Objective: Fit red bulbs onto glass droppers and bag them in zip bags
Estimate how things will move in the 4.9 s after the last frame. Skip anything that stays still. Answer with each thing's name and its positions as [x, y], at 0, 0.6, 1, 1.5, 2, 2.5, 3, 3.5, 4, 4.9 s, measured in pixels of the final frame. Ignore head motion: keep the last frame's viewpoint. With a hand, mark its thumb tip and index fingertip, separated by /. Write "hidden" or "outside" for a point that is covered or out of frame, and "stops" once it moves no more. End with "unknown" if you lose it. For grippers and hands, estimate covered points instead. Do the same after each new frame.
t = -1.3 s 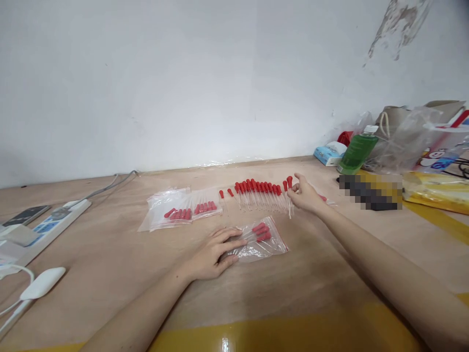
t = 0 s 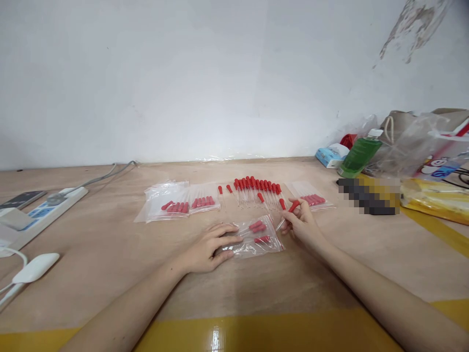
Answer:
clear zip bag: [256, 238] [257, 238] [256, 236] [256, 239] [255, 237] [253, 232] [253, 232] [253, 233] [253, 234] [267, 231]
glass dropper with red bulb: [287, 216] [286, 215] [270, 233] hidden hidden hidden hidden hidden hidden hidden
glass dropper with red bulb: [265, 204] [265, 204] [265, 204] [265, 204] [269, 200] [287, 216] [285, 218] [267, 239] hidden hidden
left hand: [232, 253]/[245, 241] [233, 253]/[244, 241] [233, 252]/[245, 238] [233, 253]/[243, 232] [231, 252]/[244, 248] [230, 249]/[244, 245] [231, 249]/[243, 244] [231, 249]/[242, 234] [233, 251]/[243, 234] [226, 240]/[233, 220]
right hand: [282, 209]/[290, 201] [281, 209]/[287, 205] [275, 232]/[272, 230] [274, 211]/[274, 209] [267, 195]/[266, 187] [293, 205]/[299, 198] [286, 213]/[291, 208] [278, 236]/[275, 233] [267, 235]/[274, 236] [284, 215]/[283, 218]

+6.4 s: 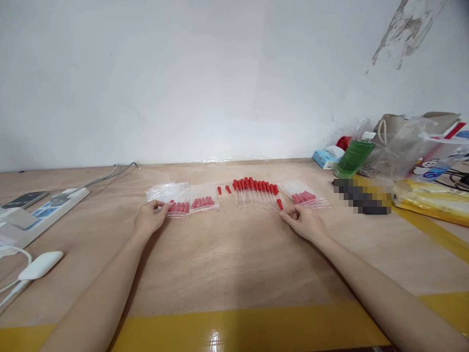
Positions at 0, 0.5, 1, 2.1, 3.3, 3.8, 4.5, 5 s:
clear zip bag: [159, 200] [157, 199] hidden [247, 236] [251, 233] stops
glass dropper with red bulb: [282, 210] [284, 210] [298, 199] [280, 217] [252, 241] stops
glass dropper with red bulb: hidden hidden hidden hidden hidden [279, 197] [281, 198] [282, 215]
left hand: [170, 203]/[165, 207] [157, 208]/[149, 210] unknown
right hand: [283, 214]/[289, 218] [284, 214]/[289, 220] [294, 203]/[298, 203] [278, 214]/[290, 208] [267, 237]/[264, 239] [282, 205]/[286, 204] [281, 193]/[288, 180] [284, 210]/[291, 202]

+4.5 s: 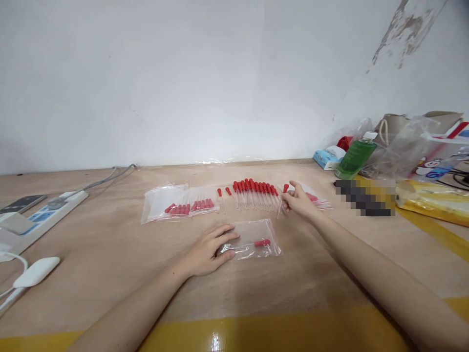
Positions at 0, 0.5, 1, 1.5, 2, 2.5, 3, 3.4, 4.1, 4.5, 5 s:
glass dropper with red bulb: [282, 199] [283, 218] [266, 235] hidden hidden hidden hidden hidden hidden hidden hidden
glass dropper with red bulb: hidden hidden hidden [278, 199] [280, 197] [286, 202] [283, 220] [271, 228] [253, 237] stops
glass dropper with red bulb: hidden hidden hidden hidden hidden hidden hidden hidden [274, 196] [275, 195] [288, 210]
right hand: [282, 195]/[288, 182] [285, 213]/[292, 205] [275, 235]/[270, 232] [282, 208]/[282, 204] [274, 199]/[276, 200] [282, 202]/[291, 185] [282, 214]/[289, 207] [278, 225]/[277, 222] [282, 204]/[283, 201] [272, 196]/[273, 196] [288, 205]/[294, 192]

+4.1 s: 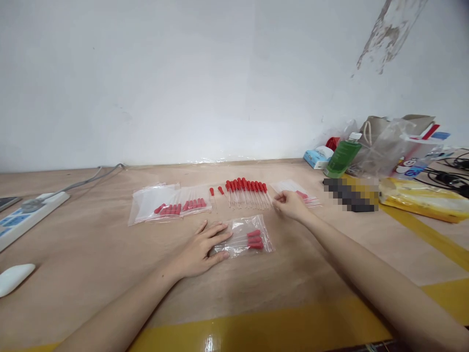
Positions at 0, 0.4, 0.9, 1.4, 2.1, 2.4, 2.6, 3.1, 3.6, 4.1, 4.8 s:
glass dropper with red bulb: [267, 195] [267, 194] [280, 208] [254, 230] [243, 233] [243, 233] [243, 233] [243, 233] [243, 233] hidden hidden
glass dropper with red bulb: hidden hidden [271, 196] [271, 196] [271, 196] [271, 196] [270, 194] [281, 210] [281, 211] [263, 221] [247, 231]
right hand: [275, 202]/[275, 200] [264, 196]/[265, 195] [280, 204]/[286, 190] [263, 230]/[261, 222] [263, 220]/[260, 222] [273, 199]/[274, 194] [267, 192]/[269, 192] [280, 207]/[289, 193] [279, 208]/[290, 198] [269, 217]/[274, 214] [257, 224]/[252, 226]

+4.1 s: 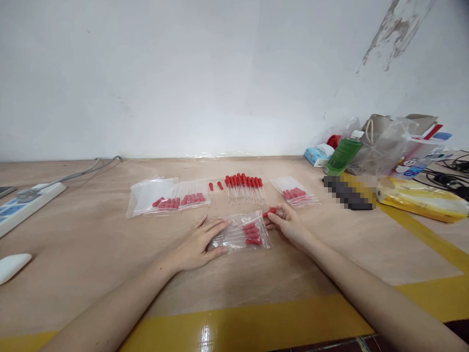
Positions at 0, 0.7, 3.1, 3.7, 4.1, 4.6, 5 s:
clear zip bag: [242, 231] [242, 233] [286, 188] [281, 188] stops
clear zip bag: hidden hidden [144, 182] [233, 240] [238, 242] [229, 240] [221, 225]
glass dropper with red bulb: [262, 216] [246, 226] hidden hidden hidden hidden hidden
glass dropper with red bulb: hidden hidden [262, 190] [263, 189] [266, 185] [275, 208] [272, 208]
left hand: [227, 249]/[232, 222] [227, 249]/[232, 222] [133, 194]/[131, 191] [217, 226]/[216, 208] [227, 257]/[239, 247] [224, 254]/[236, 239] [221, 243]/[233, 227]
right hand: [268, 213]/[273, 210] [256, 219]/[250, 221] [293, 197]/[297, 190] [262, 189]/[264, 183] [265, 183]/[268, 177] [272, 204]/[277, 189] [273, 204]/[282, 196]

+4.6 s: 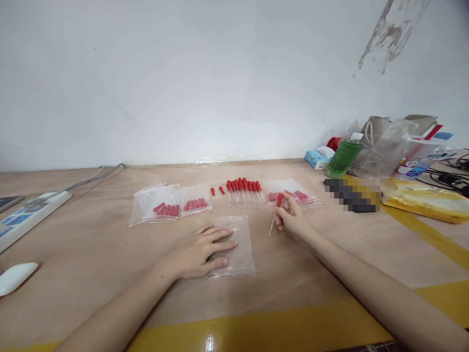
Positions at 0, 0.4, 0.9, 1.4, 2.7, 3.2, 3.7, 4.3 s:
clear zip bag: [232, 245] [223, 230] [224, 230] [224, 229] [235, 230] [241, 232] [237, 231] [240, 228]
glass dropper with red bulb: [276, 212] [274, 212] [264, 216] [255, 221] [250, 235] [258, 234] [256, 234] [253, 236]
left hand: [226, 260]/[238, 245] [224, 249]/[235, 232] unknown
right hand: [274, 208]/[278, 193] [275, 208]/[283, 200] [265, 213]/[275, 205] [258, 220]/[266, 215] [255, 227]/[259, 232] [266, 233]/[263, 230] [258, 236]/[258, 231] [260, 227]/[263, 229]

